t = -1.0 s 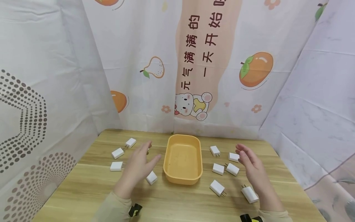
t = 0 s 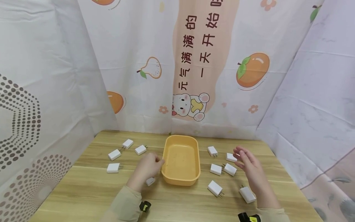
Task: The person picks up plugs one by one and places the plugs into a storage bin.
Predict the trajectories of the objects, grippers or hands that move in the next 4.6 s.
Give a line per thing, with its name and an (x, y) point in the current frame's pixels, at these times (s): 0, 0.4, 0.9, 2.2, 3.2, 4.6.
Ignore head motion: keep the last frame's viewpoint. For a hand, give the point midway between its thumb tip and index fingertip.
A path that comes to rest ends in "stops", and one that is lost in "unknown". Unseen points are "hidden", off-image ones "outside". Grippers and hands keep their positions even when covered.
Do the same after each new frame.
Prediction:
white charger plug: (216, 169) (216, 169) (216, 169) (215, 168) (216, 162) (194, 141)
right hand: (242, 151) (241, 151) (235, 147) (219, 171) (220, 164) (197, 144)

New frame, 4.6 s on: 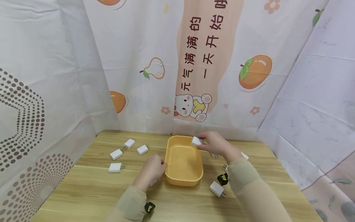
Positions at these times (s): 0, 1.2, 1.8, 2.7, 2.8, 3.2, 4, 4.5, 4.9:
white charger plug: (197, 142) (186, 144) (182, 157) (184, 162) stops
right hand: (199, 144) (189, 148) (185, 160) (184, 156) (184, 155) (185, 146) (212, 143) (232, 143) (230, 150)

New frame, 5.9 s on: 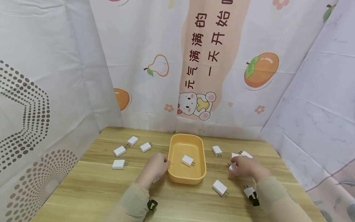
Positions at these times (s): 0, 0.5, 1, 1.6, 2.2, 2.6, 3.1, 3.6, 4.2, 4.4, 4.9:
white charger plug: (234, 168) (234, 168) (234, 168) (234, 168) (235, 156) (239, 148) (239, 146) (238, 147) (226, 146) (219, 146) (200, 145)
right hand: (235, 170) (236, 172) (239, 174) (239, 174) (241, 162) (245, 154) (245, 152) (243, 153) (233, 151) (224, 151) (205, 149)

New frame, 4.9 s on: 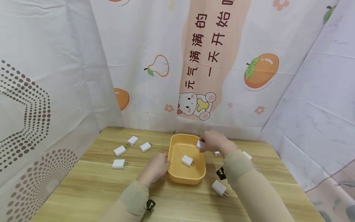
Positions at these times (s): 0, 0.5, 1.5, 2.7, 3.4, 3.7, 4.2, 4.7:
white charger plug: (200, 145) (198, 146) (191, 158) (193, 175) stops
right hand: (205, 149) (202, 150) (197, 163) (194, 156) (199, 150) (203, 148) (217, 144) (235, 144)

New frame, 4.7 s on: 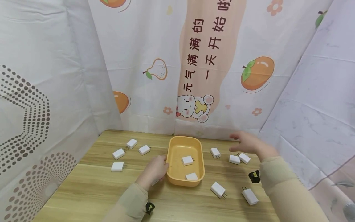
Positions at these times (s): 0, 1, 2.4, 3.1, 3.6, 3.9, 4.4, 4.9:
white charger plug: (234, 159) (234, 159) (232, 160) (233, 160) (234, 159) (237, 152) (240, 142) (238, 144)
right hand: (233, 145) (234, 149) (235, 162) (236, 162) (238, 163) (240, 157) (242, 146) (240, 147)

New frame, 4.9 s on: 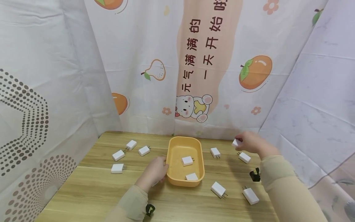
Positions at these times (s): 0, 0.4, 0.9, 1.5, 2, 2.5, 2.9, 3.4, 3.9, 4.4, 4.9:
white charger plug: (237, 143) (228, 142) (212, 142) (199, 143) (196, 144) (190, 148) (187, 156) (185, 162) (187, 171) stops
right hand: (239, 146) (230, 146) (216, 146) (204, 147) (199, 148) (193, 153) (190, 161) (187, 164) (194, 157) (212, 149) (232, 147)

